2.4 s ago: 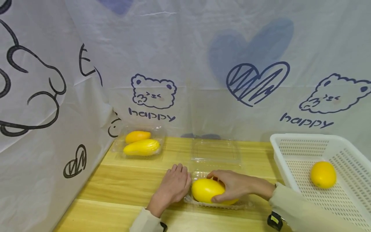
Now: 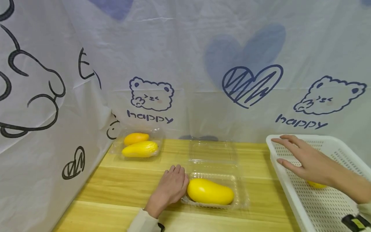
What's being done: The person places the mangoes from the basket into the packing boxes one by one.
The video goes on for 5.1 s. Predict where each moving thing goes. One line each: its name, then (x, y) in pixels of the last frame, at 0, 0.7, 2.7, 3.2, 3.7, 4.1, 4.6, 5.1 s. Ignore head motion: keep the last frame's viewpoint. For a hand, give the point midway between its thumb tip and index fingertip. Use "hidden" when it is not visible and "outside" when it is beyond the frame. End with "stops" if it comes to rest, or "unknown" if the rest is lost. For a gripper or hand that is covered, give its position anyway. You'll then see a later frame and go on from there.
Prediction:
small orange-yellow mango: (317, 182) (317, 182) hidden hidden (322, 166) (322, 161) (325, 159) (333, 157)
right hand: (269, 149) (285, 146) unknown

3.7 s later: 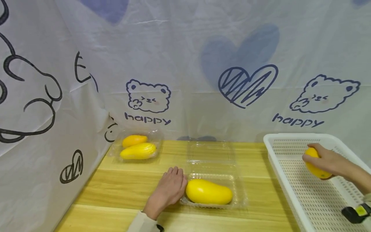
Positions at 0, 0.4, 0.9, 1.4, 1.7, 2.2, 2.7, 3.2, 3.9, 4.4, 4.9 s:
small orange-yellow mango: (318, 164) (318, 159) (319, 157) (327, 155) (328, 156) (329, 155) (327, 156) (320, 157) (308, 159) (303, 161) (294, 162)
right hand: (300, 149) (300, 144) (305, 139) (319, 139) (321, 140) (322, 139) (317, 141) (308, 142) (296, 143) (291, 145) (282, 146)

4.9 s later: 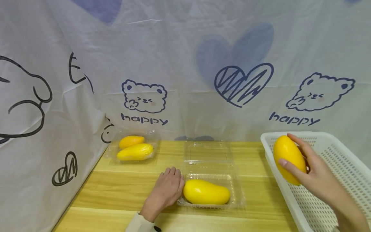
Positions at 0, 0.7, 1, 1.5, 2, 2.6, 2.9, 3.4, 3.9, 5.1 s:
small orange-yellow mango: (290, 160) (275, 162) (269, 164) (259, 165) (249, 168) (235, 174) (227, 177) (223, 175) (219, 175) (218, 178)
right hand: (279, 145) (263, 149) (256, 151) (246, 157) (238, 160) (225, 168) (220, 170) (217, 169) (214, 168) (212, 172)

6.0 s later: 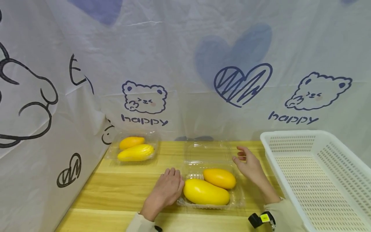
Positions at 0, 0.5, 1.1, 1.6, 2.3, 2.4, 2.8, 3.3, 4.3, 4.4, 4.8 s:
large yellow mango: (206, 193) (206, 193) (206, 193) (206, 193) (205, 186) (205, 185) (205, 178) (205, 170) (206, 166) stops
small orange-yellow mango: (220, 179) (220, 179) (220, 179) (220, 179) (217, 173) (218, 171) (217, 166) (217, 159) (217, 155) stops
clear plastic clamshell box: (210, 178) (210, 178) (208, 176) (208, 174) (208, 173) (208, 171) (207, 168) (207, 162) stops
left hand: (179, 176) (179, 177) (179, 178) (179, 177) (179, 172) (179, 170) (180, 166) (183, 158) (179, 161) (179, 162) (180, 167)
right hand: (231, 150) (230, 151) (226, 150) (227, 146) (226, 139) (227, 139) (226, 141) (225, 147) (224, 158) stops

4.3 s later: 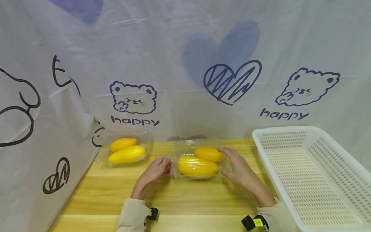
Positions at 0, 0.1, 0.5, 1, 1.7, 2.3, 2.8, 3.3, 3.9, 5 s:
right hand: (216, 157) (216, 157) (216, 158) (198, 168) (179, 176) (176, 170) (175, 169) (176, 173) (187, 173) (224, 148)

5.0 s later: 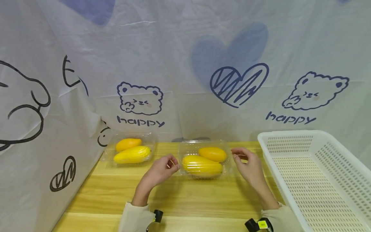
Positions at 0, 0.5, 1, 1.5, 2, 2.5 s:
left hand: (178, 164) (200, 175) (220, 179) (221, 170) (222, 167) unknown
right hand: (229, 150) (229, 155) (228, 159) (227, 158) (225, 159) unknown

